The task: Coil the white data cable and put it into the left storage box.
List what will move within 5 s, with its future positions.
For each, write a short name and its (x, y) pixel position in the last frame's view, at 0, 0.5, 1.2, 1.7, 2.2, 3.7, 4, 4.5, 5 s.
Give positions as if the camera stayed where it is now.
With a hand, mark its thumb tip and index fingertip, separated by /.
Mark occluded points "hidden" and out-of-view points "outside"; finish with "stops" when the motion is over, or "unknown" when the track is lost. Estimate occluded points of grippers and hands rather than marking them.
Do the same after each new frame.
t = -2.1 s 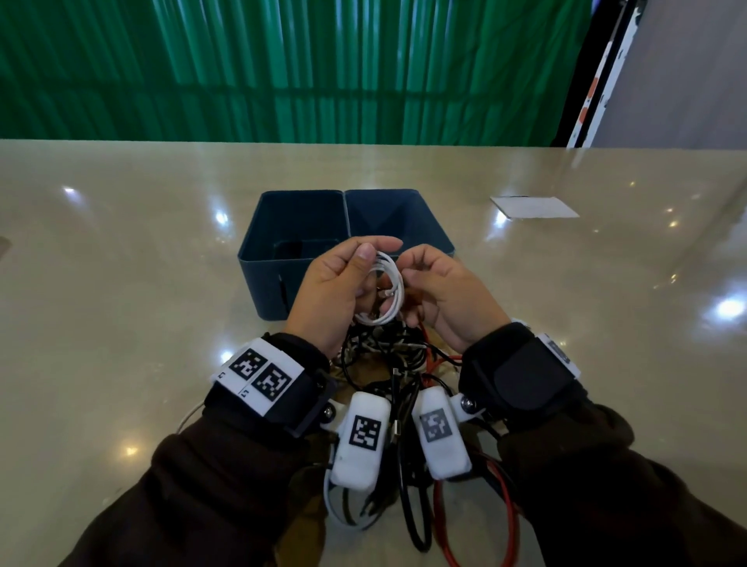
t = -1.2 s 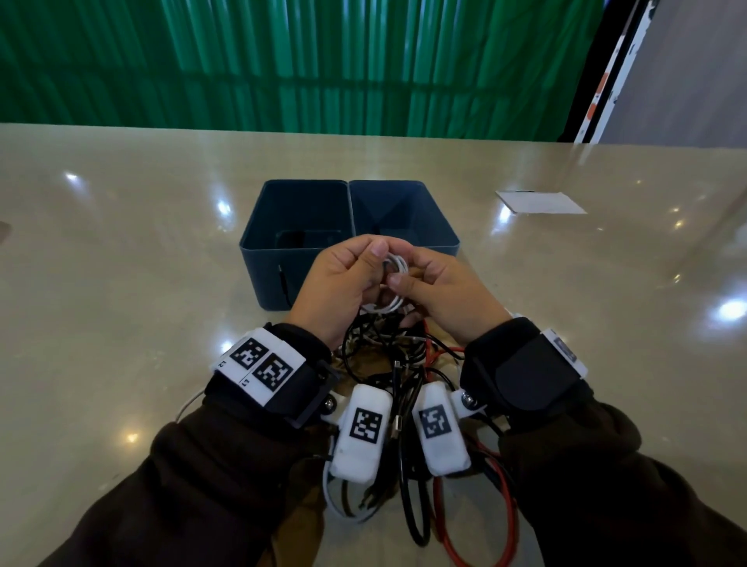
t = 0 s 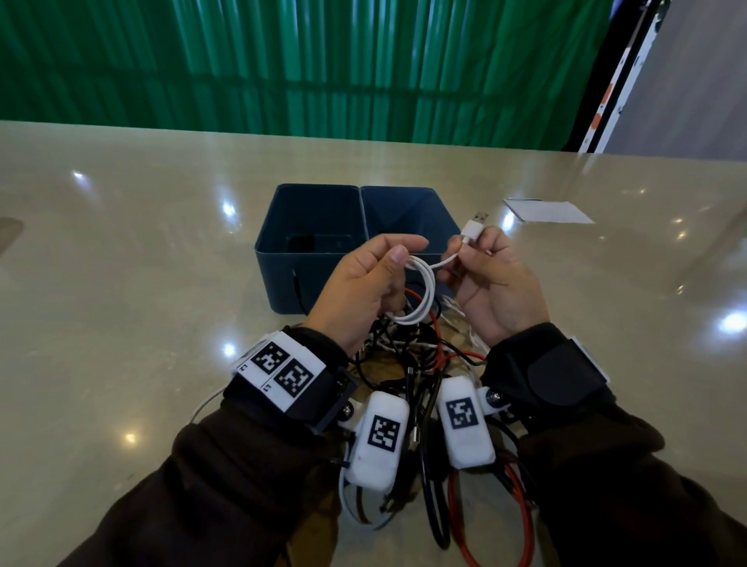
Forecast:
white data cable: (416, 289) (399, 281) (412, 264) (416, 280) (419, 279) (405, 274) (398, 273) (392, 277) (393, 278)
left hand: (400, 248)/(424, 247) (379, 240)/(393, 249) (397, 255)/(404, 262) (363, 232)/(373, 248) (332, 218)/(372, 240) (388, 244)/(412, 239) (386, 238)/(403, 235) stops
right hand: (452, 248)/(478, 245) (430, 246)/(412, 266) (434, 260)/(451, 258) (426, 262)/(442, 263) (430, 262)/(446, 262) (480, 221)/(456, 258) (491, 224)/(474, 258) (407, 269)/(404, 265) (437, 242)/(421, 271)

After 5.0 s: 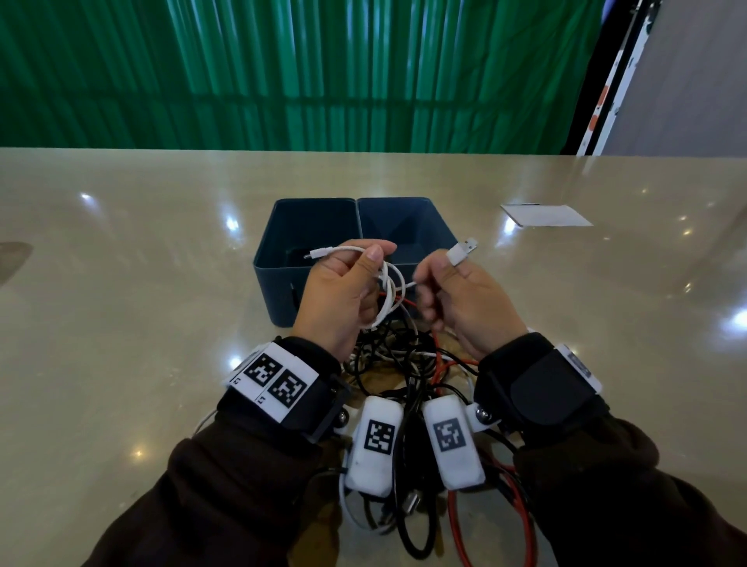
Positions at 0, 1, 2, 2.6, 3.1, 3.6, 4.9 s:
white data cable: (389, 289) (394, 291) (407, 297) (396, 292) (407, 288) (406, 288) (397, 301)
left hand: (376, 249)/(395, 251) (379, 247)/(395, 264) (414, 272)/(412, 274) (398, 271)/(395, 274) (415, 283)/(410, 266) (407, 285)/(408, 274) (404, 275)/(405, 275)
right hand: (431, 251)/(417, 281) (392, 283)/(416, 252) (399, 292)/(423, 288) (398, 288)/(400, 288) (410, 271)/(399, 282) (402, 296)/(412, 286) (402, 280)/(405, 272)

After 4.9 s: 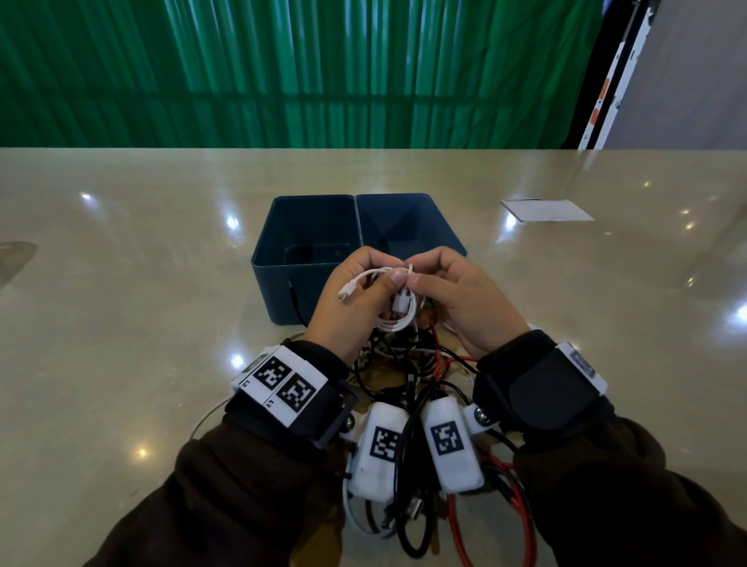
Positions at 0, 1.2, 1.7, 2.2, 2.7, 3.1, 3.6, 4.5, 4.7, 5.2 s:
white data cable: (397, 298) (391, 281) (404, 290) (388, 280) (388, 279) (395, 282) (422, 277) (416, 280) (419, 278) (436, 265)
left hand: (404, 272)/(405, 272) (378, 258)/(387, 256) (399, 264)/(401, 265) (379, 256)/(385, 254) (378, 254)/(384, 254) (380, 256)/(391, 257) (348, 238)/(385, 258) (347, 246)/(348, 243) (373, 254)/(374, 260) (367, 258)/(387, 256)
right hand: (401, 276)/(405, 269) (403, 271)/(398, 261) (433, 245)/(397, 278) (394, 275)/(387, 282) (394, 283)/(393, 276) (386, 290)/(391, 269) (423, 258)/(408, 251) (419, 256)/(419, 268) (421, 254)/(418, 264) (444, 244)/(442, 251)

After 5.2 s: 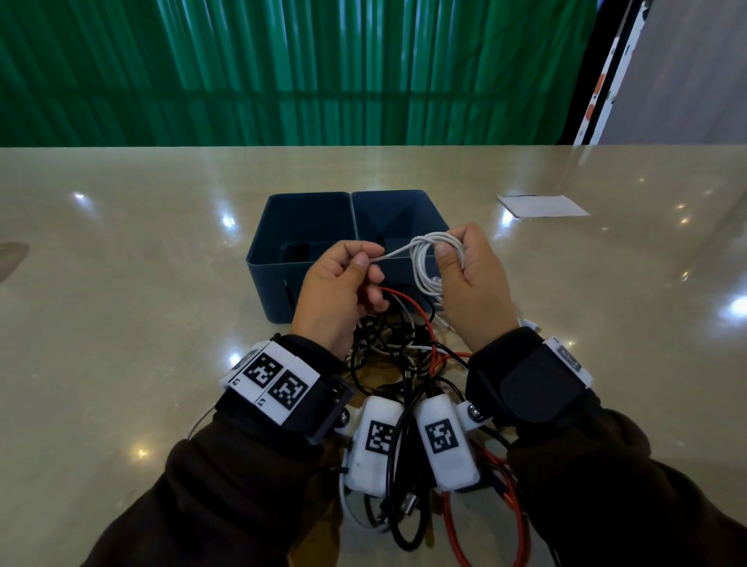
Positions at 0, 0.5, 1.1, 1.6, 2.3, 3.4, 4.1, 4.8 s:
white data cable: (432, 262) (429, 265) (411, 267) (404, 272) (405, 267) (416, 275) (414, 280) (409, 281)
left hand: (363, 256)/(382, 253) (388, 261)/(404, 234) (404, 265)/(403, 243) (397, 268)/(405, 266) (401, 270)/(402, 260) (404, 273)/(406, 276) (405, 277)/(419, 275) (404, 269)/(413, 304)
right hand: (439, 241)/(438, 248) (435, 245)/(434, 249) (411, 254)/(405, 260) (403, 263)/(395, 265) (407, 257)/(404, 261) (420, 263)/(413, 234) (423, 263)/(419, 227) (416, 260)/(395, 263)

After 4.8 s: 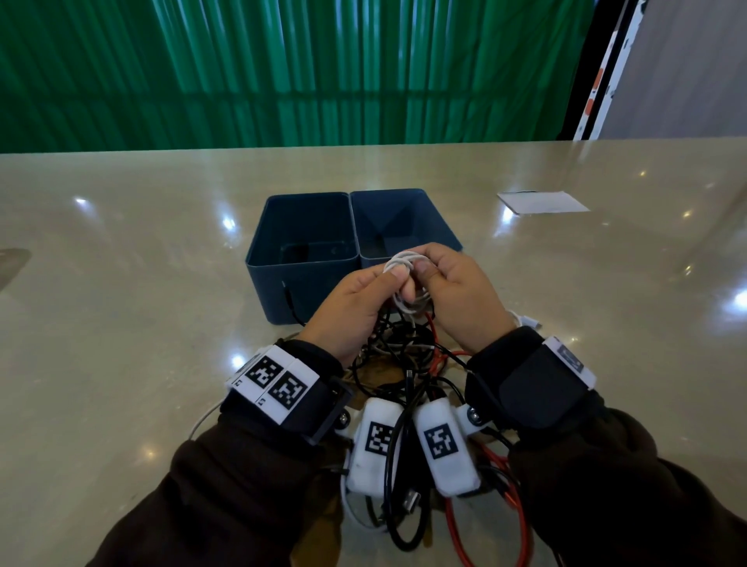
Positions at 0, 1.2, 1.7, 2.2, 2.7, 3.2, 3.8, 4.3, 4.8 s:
white data cable: (409, 279) (410, 276) (406, 266) (408, 262) (426, 262) (425, 276) (382, 273) (389, 282) (381, 282)
left hand: (403, 267)/(412, 302) (383, 252)/(382, 235) (397, 266)/(397, 270) (381, 249)/(394, 254) (388, 258)/(397, 260) (388, 263)/(404, 267) (343, 239)/(359, 258) (363, 246)/(374, 261) (358, 248)/(382, 255)
right hand: (415, 258)/(394, 262) (426, 246)/(408, 270) (416, 243)/(413, 276) (401, 253)/(406, 269) (410, 264)/(421, 269) (414, 269)/(414, 266) (399, 268)/(389, 283) (383, 291)/(408, 293) (381, 291)/(393, 291)

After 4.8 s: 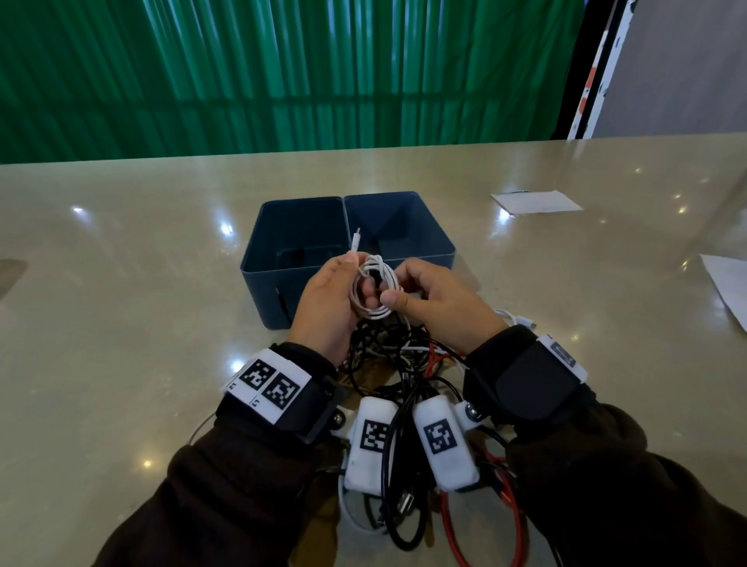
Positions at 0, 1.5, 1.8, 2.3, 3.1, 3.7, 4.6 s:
white data cable: (375, 286) (395, 274) (392, 273) (386, 276) (399, 294) (382, 289) (387, 285)
left hand: (351, 253)/(375, 259) (383, 280)/(388, 252) (375, 272)/(390, 256) (369, 265)/(381, 253) (394, 265)/(410, 268) (373, 235)/(382, 258) (357, 251)/(379, 269)
right hand: (375, 295)/(387, 295) (409, 261)/(406, 243) (408, 263)/(393, 250) (405, 260)/(402, 257) (400, 264)/(393, 262) (382, 280)/(384, 283) (372, 292)/(372, 267)

